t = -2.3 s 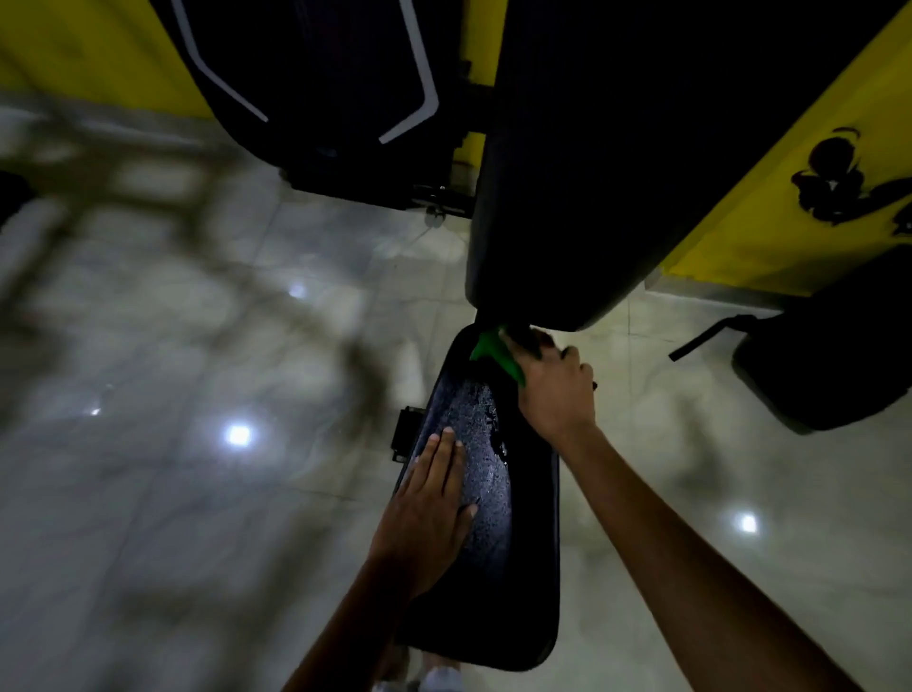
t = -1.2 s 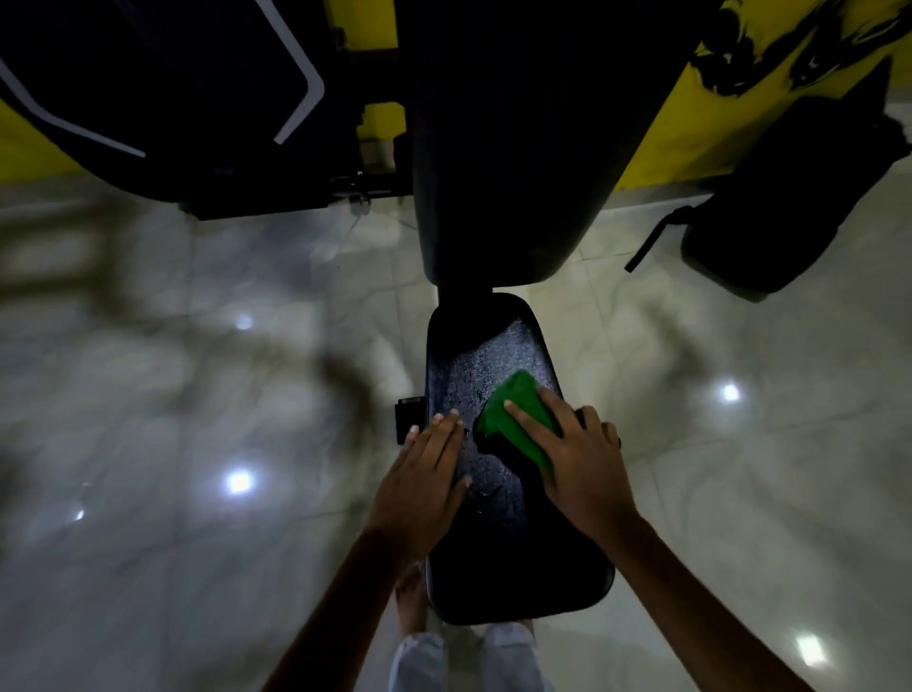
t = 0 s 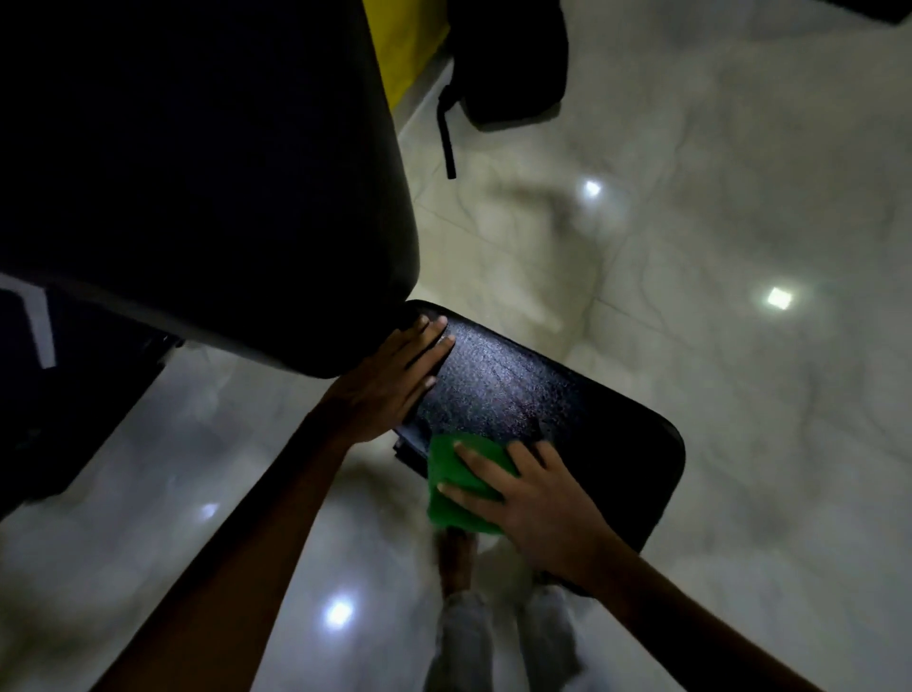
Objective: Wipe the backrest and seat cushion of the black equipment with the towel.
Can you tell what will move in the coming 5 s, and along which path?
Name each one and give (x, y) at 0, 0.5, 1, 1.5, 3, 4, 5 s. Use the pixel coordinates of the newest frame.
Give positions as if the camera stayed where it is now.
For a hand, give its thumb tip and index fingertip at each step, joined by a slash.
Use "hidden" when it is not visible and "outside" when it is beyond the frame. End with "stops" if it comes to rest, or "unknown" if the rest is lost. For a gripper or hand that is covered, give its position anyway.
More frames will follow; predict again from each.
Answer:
green towel: (470, 484) (523, 476) (542, 480) (571, 454) (594, 375) (465, 302) (568, 345)
left hand: (431, 371)/(443, 337) (456, 396)/(468, 354) (489, 403)/(493, 358) (501, 405)/(506, 358) (498, 389)/(465, 345) (472, 346)/(425, 317) (473, 352)/(437, 318)
right hand: (492, 520)/(443, 484) (526, 492)/(504, 445) (541, 508)/(523, 456) (586, 476)/(573, 415) (616, 402)/(604, 344) (459, 314)/(440, 293) (573, 365)/(559, 344)

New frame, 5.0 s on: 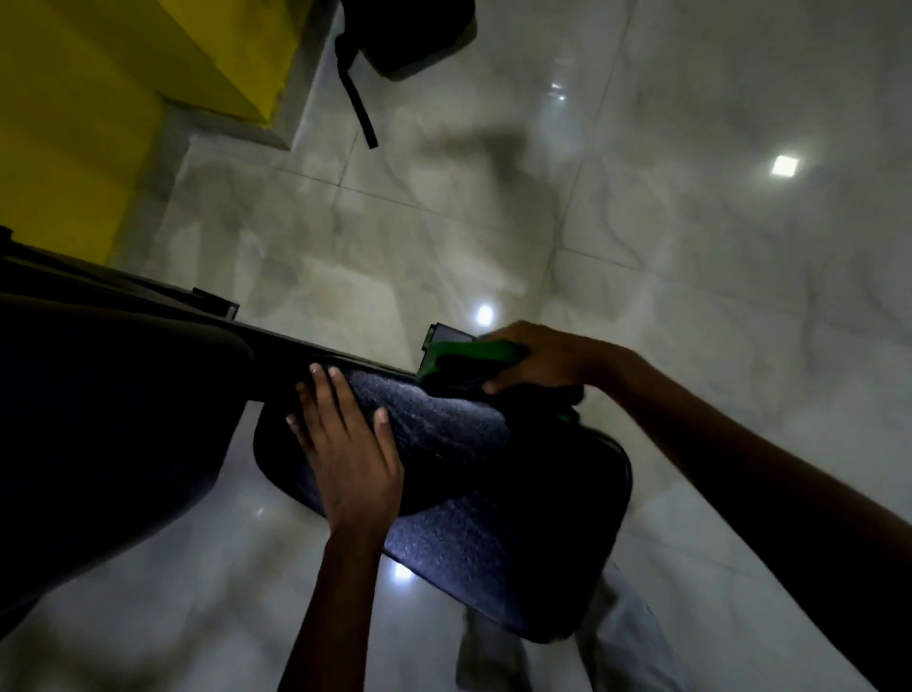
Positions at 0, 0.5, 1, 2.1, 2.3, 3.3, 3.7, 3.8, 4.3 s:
green towel: (482, 370) (606, 419) (658, 488) (632, 568) (610, 620) (452, 637) (443, 665) outside (640, 485)
left hand: (373, 406)/(328, 372) (456, 450)/(447, 393) (510, 475)/(526, 418) (531, 503)/(581, 474) (534, 515)/(582, 483) (523, 544)/(580, 525) (523, 541)/(579, 529) (521, 542)/(578, 527) (533, 492)/(547, 432)
right hand: (490, 393)/(472, 370) (604, 429)/(576, 389) (638, 493)/(649, 453) (609, 574)/(645, 543) (594, 622)/(629, 592) (467, 620)/(492, 646) (453, 648)/(488, 677) outside (622, 508)/(662, 445)

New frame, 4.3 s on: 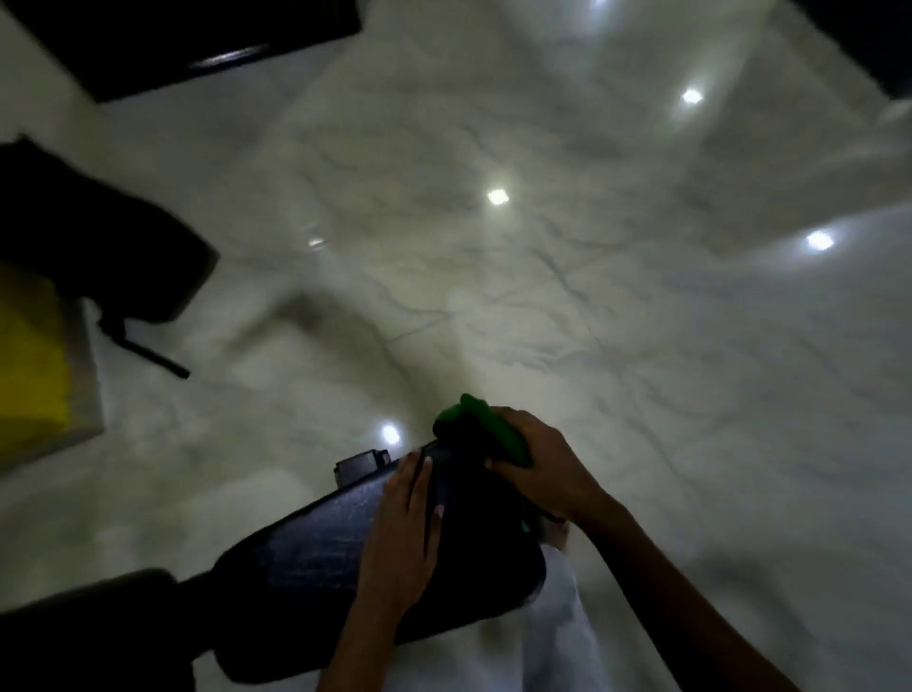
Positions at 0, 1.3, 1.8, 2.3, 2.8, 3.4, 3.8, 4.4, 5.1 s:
green towel: (482, 437) (333, 626) (417, 679) (385, 679) (356, 688) outside outside (205, 656) (272, 569)
left hand: (442, 498)/(426, 456) (435, 546)/(397, 577) (451, 538)/(428, 578) (447, 537)/(432, 593) (445, 551)/(434, 598) (417, 561)/(420, 613) (417, 562)/(417, 615) (396, 571)/(385, 626) (396, 581)/(370, 616)
right hand: (481, 457)/(477, 406) (343, 600)/(299, 669) (404, 657)/outside (374, 676)/outside (356, 678)/outside outside outside (209, 644)/(185, 631) (312, 524)/(261, 574)

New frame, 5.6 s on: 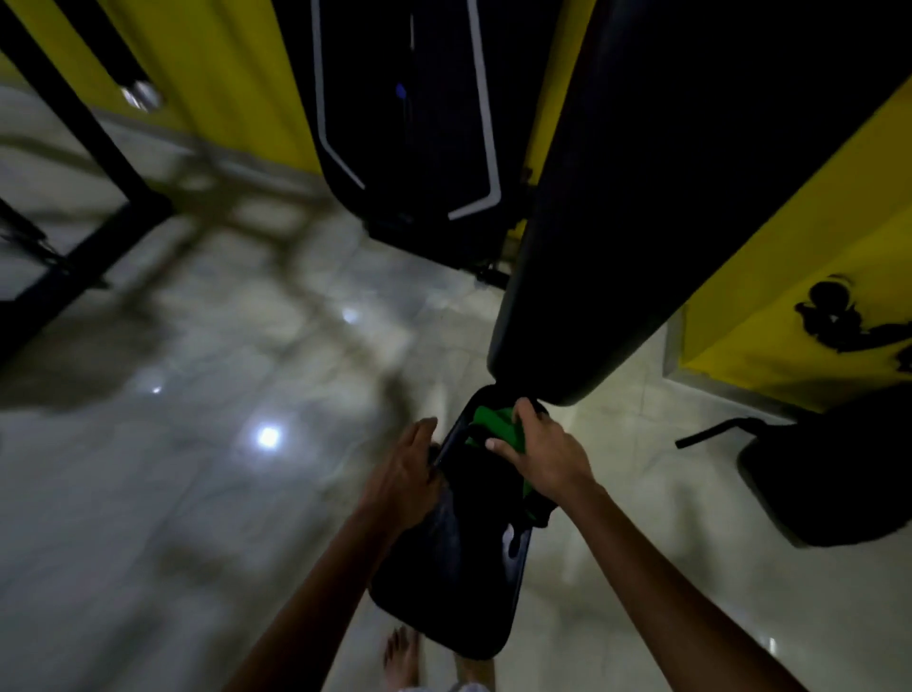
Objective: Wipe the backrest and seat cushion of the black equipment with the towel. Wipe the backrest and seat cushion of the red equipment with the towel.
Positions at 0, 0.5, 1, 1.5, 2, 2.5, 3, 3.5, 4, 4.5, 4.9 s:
green towel: (506, 442) (462, 352) (329, 216) outside hidden hidden hidden hidden hidden hidden hidden
left hand: (444, 454)/(435, 406) (379, 335)/(359, 276) (42, 195)/outside outside unknown
right hand: (489, 436)/(517, 410) (423, 281)/(450, 262) (169, 21)/outside unknown

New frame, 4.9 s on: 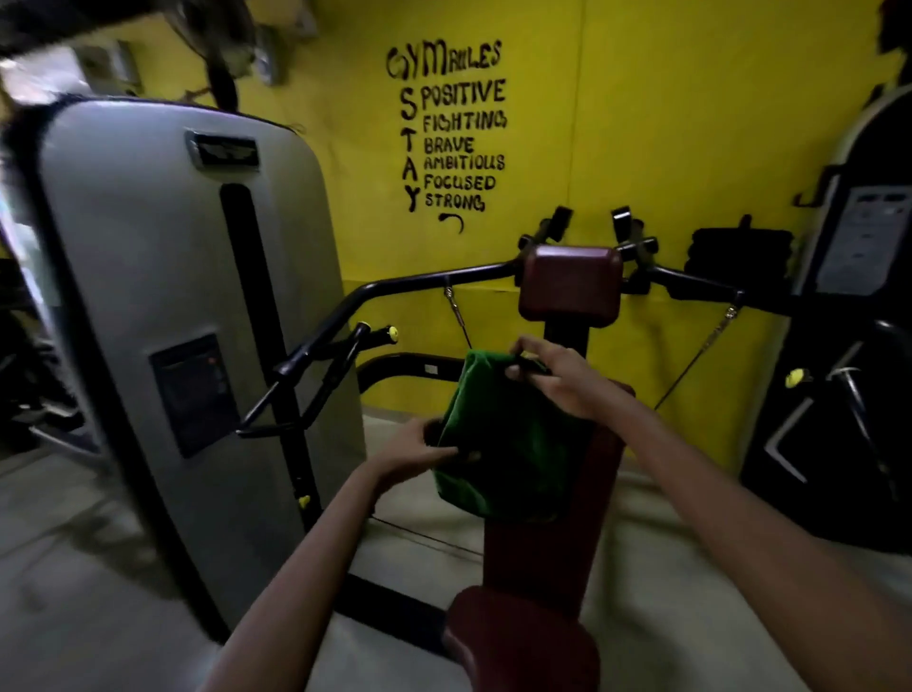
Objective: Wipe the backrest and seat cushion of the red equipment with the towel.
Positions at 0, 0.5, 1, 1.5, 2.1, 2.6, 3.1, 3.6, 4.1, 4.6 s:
green towel: (507, 437) (514, 436) (481, 413) (488, 391) (537, 326) (586, 267) (578, 245) (548, 240) (556, 241) (592, 240)
left hand: (475, 461)/(468, 434) (482, 443)/(494, 438) (487, 405)/(497, 411) (490, 373)/(492, 380) (507, 320)/(512, 313) (536, 290)/(531, 272) (535, 278)/(535, 258) (533, 277)/(528, 253) (535, 275)/(530, 251) (538, 275)/(538, 248)
right hand: (506, 372)/(512, 369) (509, 394)/(518, 388) (480, 455)/(485, 412) (497, 412)/(491, 355) (527, 329)/(553, 299) (572, 273)/(595, 245) (564, 253)/(586, 226) (541, 251)/(550, 225) (552, 255)/(559, 227) (584, 252)/(600, 226)

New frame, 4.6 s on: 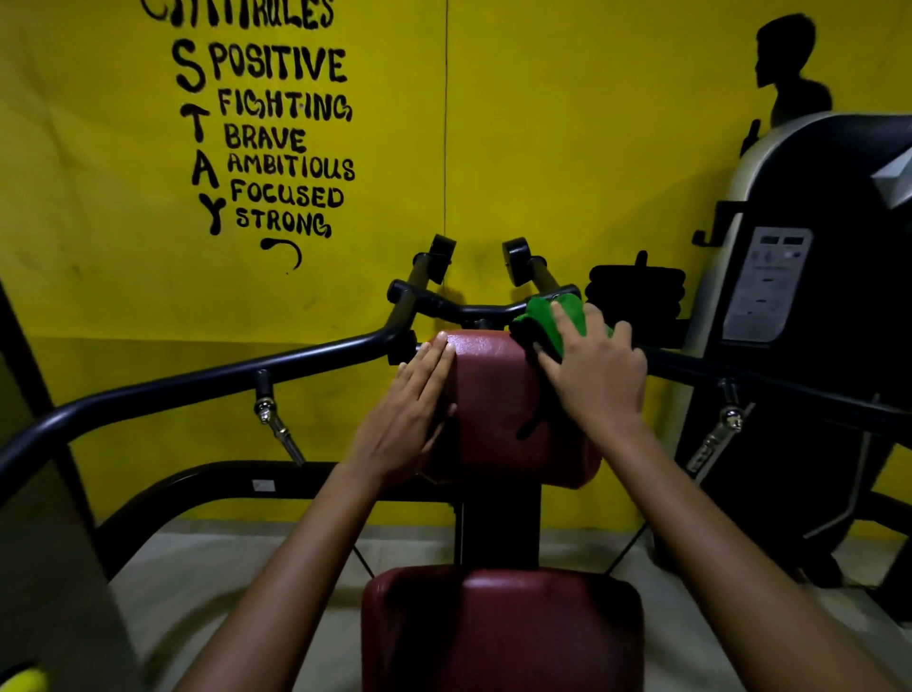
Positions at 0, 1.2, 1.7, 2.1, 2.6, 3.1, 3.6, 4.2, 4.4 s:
green towel: (551, 325) (503, 441) (477, 426) (460, 435) (468, 468) (543, 398) (483, 317) (448, 321) (486, 323)
left hand: (455, 404)/(447, 344) (445, 419)/(435, 362) (437, 556)/(410, 490) (428, 585)/(422, 571) (430, 595)/(424, 570) (468, 457)/(459, 445) (509, 425)/(496, 378) stops
right hand: (538, 349)/(563, 299) (513, 476)/(498, 418) (479, 443)/(467, 397) (471, 452)/(446, 416) (472, 478)/(436, 460) (553, 439)/(540, 373) (478, 312)/(470, 285) (445, 321)/(439, 297) (481, 316)/(474, 292)

